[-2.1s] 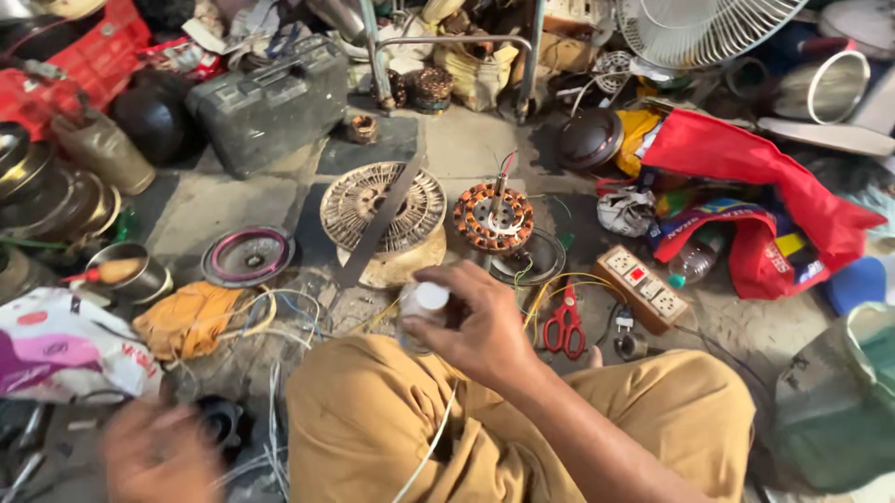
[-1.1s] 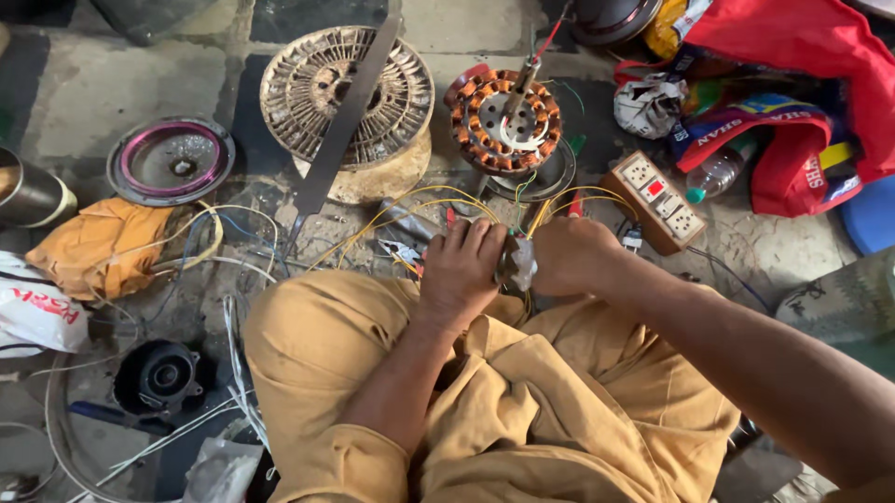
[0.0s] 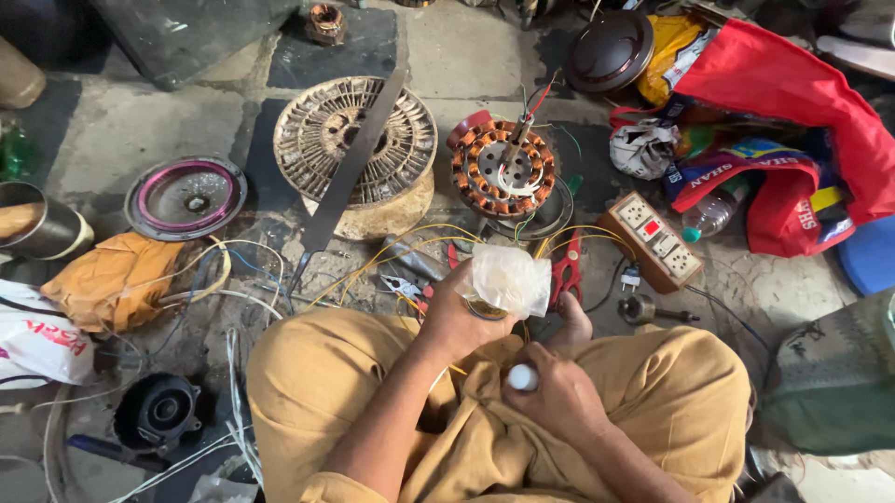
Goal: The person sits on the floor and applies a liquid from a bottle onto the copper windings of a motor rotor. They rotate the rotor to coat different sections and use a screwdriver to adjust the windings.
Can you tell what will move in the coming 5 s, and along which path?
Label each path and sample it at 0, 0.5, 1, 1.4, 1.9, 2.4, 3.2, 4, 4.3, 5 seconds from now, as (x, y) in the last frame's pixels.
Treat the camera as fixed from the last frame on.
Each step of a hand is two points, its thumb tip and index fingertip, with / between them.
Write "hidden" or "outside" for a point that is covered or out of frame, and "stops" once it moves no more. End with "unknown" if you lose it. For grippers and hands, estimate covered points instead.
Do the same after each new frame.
small bottle of amber varnish with blue label: (488, 299) (489, 305) (505, 282) (616, 218) (593, 139) (585, 148) (586, 147) (594, 134) (591, 131) (586, 129)
white bottle cap: (522, 377) (514, 362) (507, 348) stops
clear plastic scrap: (510, 279) (525, 302) (534, 293) (541, 285) stops
left hand: (521, 311)/(510, 263) (505, 328)/(500, 277) (544, 309)/(491, 253) (478, 230)/(434, 153) (505, 230)/(441, 135) (506, 228)/(446, 133) (508, 229)/(450, 133) (512, 222)/(452, 126) stops
right hand: (511, 386)/(521, 358) (553, 304)/(558, 299) (521, 335)/(535, 267) (576, 250)/(613, 176) (604, 166)/(595, 96) (605, 177)/(577, 108) (616, 175)/(579, 107) (621, 158)/(587, 93) (617, 154)/(582, 90) (611, 145)/(579, 85)

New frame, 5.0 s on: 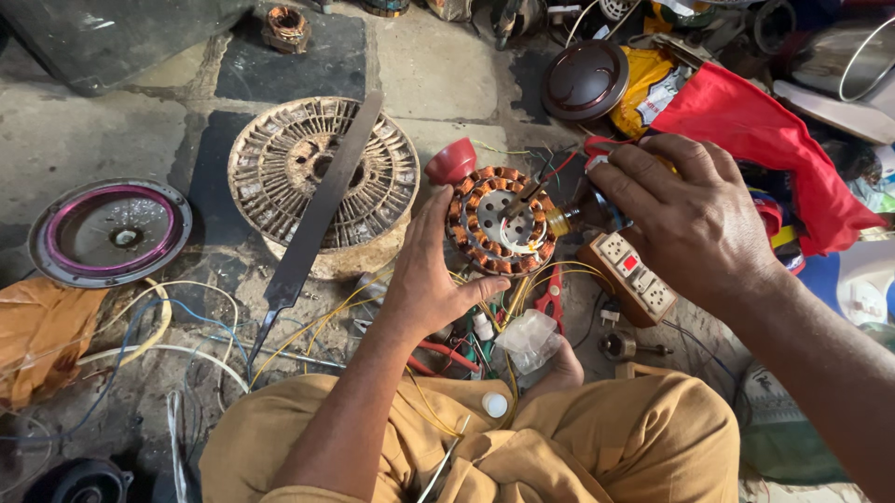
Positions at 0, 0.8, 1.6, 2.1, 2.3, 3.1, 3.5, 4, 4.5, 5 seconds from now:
small bottle of amber varnish with blue label: (598, 208) (594, 199) (590, 191) (592, 178) (587, 176) (585, 175) (583, 174) (585, 182) (584, 179) (582, 175)
left hand: (507, 287)/(445, 188) (504, 288)/(442, 188) (501, 290)/(437, 184) (506, 284)/(442, 183) (500, 252)/(447, 177) (536, 196)/(520, 174) (535, 193)/(525, 170) (535, 195)/(521, 170) (529, 201)/(514, 175) (529, 206)/(513, 174)
right hand: (622, 224)/(595, 165) (621, 222)/(595, 159) (627, 208)/(589, 148) (623, 198)/(591, 138) (616, 195)/(584, 138) (618, 185)/(583, 135) (620, 186)/(586, 137) (618, 196)/(587, 145) (617, 198)/(589, 143) (617, 176)/(585, 137)

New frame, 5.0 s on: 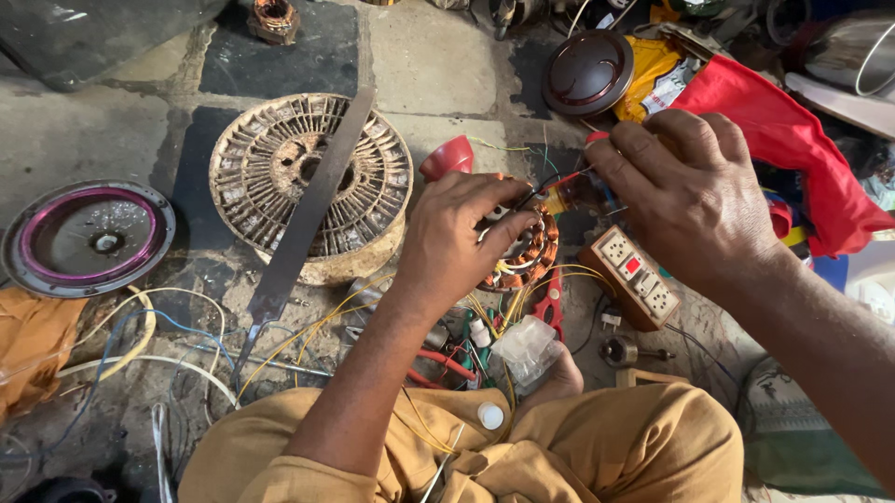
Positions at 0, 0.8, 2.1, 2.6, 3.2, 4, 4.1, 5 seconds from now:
left hand: (532, 221)/(517, 186) (532, 219)/(524, 185) (531, 220)/(521, 183) (524, 218)/(520, 184) (523, 219)/(524, 181) (522, 222)/(524, 186) (524, 224)/(523, 186) (482, 223)/(447, 199)

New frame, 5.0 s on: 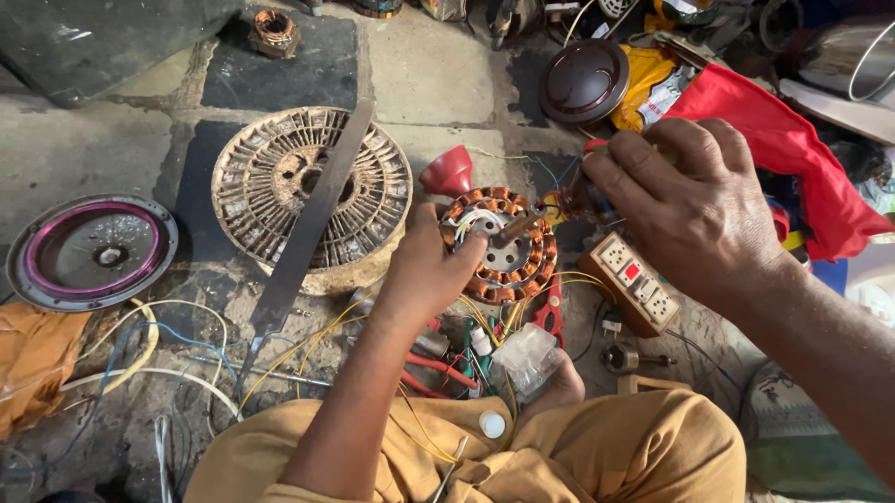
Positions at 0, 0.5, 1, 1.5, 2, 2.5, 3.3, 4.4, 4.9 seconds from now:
small bottle of amber varnish with blue label: (592, 196) (590, 194) (592, 200) (599, 219) (601, 218) (602, 223) (602, 218) (598, 214) (594, 211)
left hand: (481, 235)/(447, 211) (472, 225)/(443, 213) (442, 226)/(445, 223) (460, 269)/(465, 253) (460, 267)/(467, 256) (458, 263)/(474, 252) (448, 257)/(467, 252) (443, 253)/(460, 235) (428, 243)/(438, 223)
right hand: (629, 200)/(593, 159) (629, 201)/(591, 159) (626, 205)/(594, 162) (637, 227)/(601, 180) (634, 227)/(602, 176) (639, 234)/(606, 178) (633, 231)/(603, 175) (630, 227)/(600, 173) (632, 213)/(597, 163)

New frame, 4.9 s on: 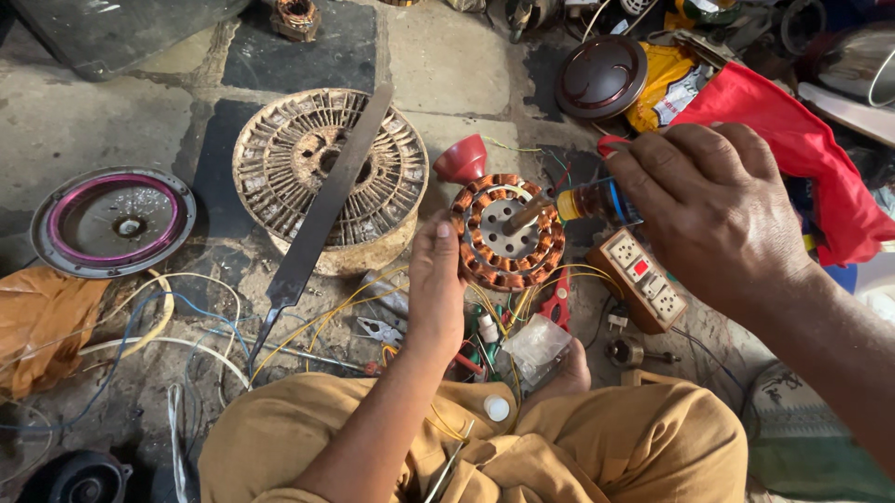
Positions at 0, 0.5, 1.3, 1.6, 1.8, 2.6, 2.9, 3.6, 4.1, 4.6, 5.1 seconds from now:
small bottle of amber varnish with blue label: (608, 200) (607, 198) (599, 185) (602, 191) (603, 192) (601, 180) (599, 184) (597, 185) (598, 185) (601, 193) (604, 199)
right hand: (645, 203)/(613, 152) (642, 203)/(613, 149) (636, 195)/(603, 144) (634, 199)/(606, 148) (633, 201)/(608, 147) (640, 183)/(604, 137) (630, 196)/(601, 141) (632, 191)/(601, 141) (630, 194)/(602, 141) (626, 205)/(607, 149) (636, 211)/(606, 155)

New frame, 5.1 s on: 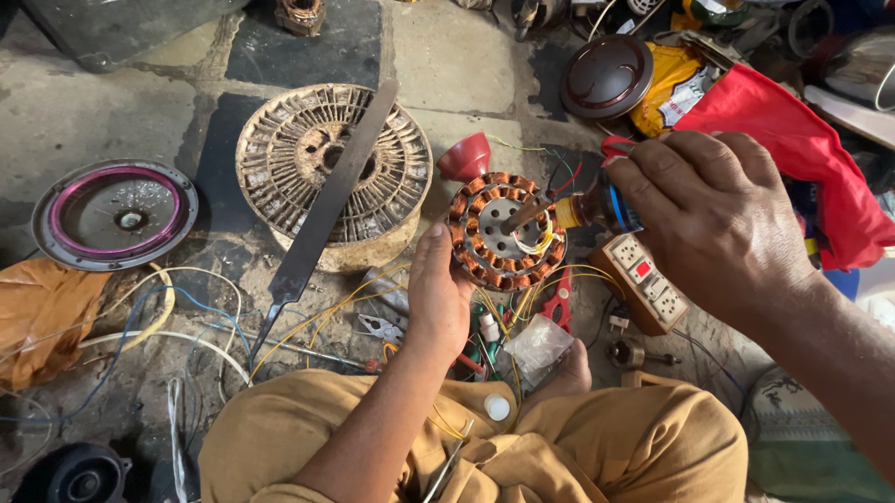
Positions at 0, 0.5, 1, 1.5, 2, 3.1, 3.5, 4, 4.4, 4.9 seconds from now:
small bottle of amber varnish with blue label: (611, 204) (608, 201) (603, 185) (601, 182) (607, 188) (604, 196) (603, 191) (604, 190) (603, 185) (605, 174)
left hand: (435, 230)/(454, 216) (437, 232)/(454, 220) (438, 230)/(455, 220) (442, 251)/(453, 232) (449, 234)/(456, 214) (438, 235)/(444, 206) (441, 232)/(446, 206) (442, 233)/(445, 206) (440, 231)/(445, 205) (440, 225)/(444, 206)
right hand: (643, 216)/(615, 160) (640, 207)/(614, 153) (643, 186)/(606, 144) (639, 188)/(605, 142) (642, 198)/(608, 145) (636, 204)/(607, 155) (641, 200)/(610, 149) (635, 207)/(609, 152) (639, 194)/(606, 142) (634, 177)/(597, 133)

